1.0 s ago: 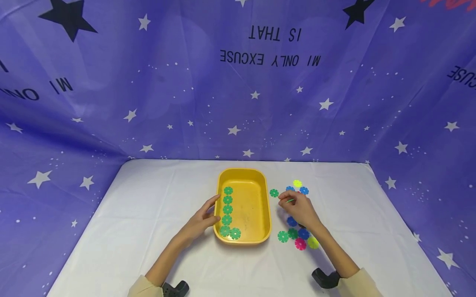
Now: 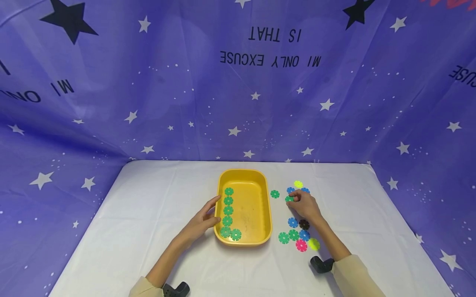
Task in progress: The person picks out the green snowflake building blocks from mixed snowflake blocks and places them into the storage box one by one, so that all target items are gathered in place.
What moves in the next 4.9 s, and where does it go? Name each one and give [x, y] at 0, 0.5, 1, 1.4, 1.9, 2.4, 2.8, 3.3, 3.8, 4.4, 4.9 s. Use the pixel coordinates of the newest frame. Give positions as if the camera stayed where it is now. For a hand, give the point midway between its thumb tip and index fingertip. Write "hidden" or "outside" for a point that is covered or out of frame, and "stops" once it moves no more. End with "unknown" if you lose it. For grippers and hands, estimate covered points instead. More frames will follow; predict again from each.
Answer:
green snowflake block: [289, 199] [288, 195] [254, 205] [240, 212] [238, 219] stops
green snowflake block: [283, 238] [283, 238] [283, 238] [283, 238] [283, 238] [283, 238] [283, 238] [283, 238] [283, 238] [283, 238] [281, 215]
right hand: [289, 201] [286, 198] [255, 203] [241, 210] [239, 218] [238, 219] [241, 212] [281, 219] [285, 238] [284, 240] [282, 216]

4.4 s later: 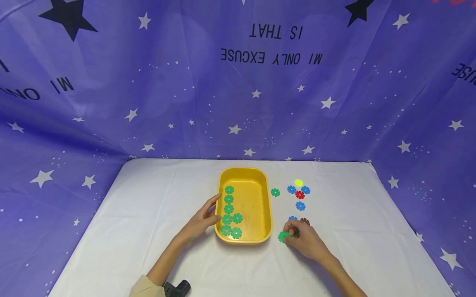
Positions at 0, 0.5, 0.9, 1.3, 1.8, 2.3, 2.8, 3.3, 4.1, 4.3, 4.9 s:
green snowflake block: [283, 237] [281, 213] [258, 198] [243, 200] [239, 203] [238, 205] stops
right hand: [284, 238] [283, 215] [258, 199] [242, 199] [239, 202] [239, 204] [238, 205] [248, 197] [292, 237] stops

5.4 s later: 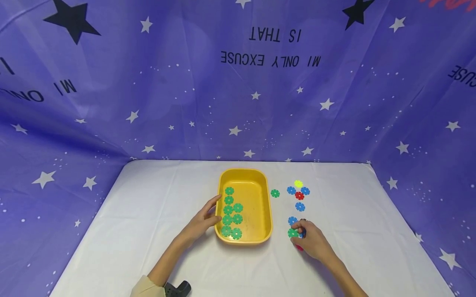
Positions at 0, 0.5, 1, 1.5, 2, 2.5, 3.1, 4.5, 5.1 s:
green snowflake block: [293, 233] [294, 233] [287, 218] [263, 194] [244, 192] [240, 193] [239, 197] stops
right hand: [292, 237] [292, 236] [285, 219] [262, 195] [242, 191] [238, 192] [238, 195] [252, 181] [278, 192]

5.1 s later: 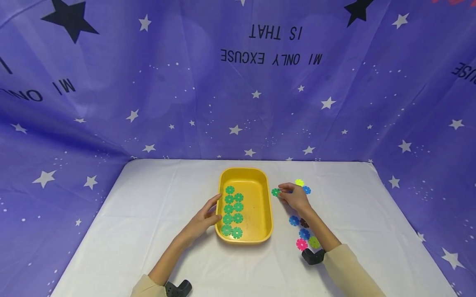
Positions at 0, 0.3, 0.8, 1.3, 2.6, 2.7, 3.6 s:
green snowflake block: [276, 192] [276, 192] [276, 192] [273, 181] [239, 184] [239, 184] [239, 189]
right hand: [279, 191] [277, 192] [276, 194] [275, 180] [240, 183] [240, 184] [239, 188]

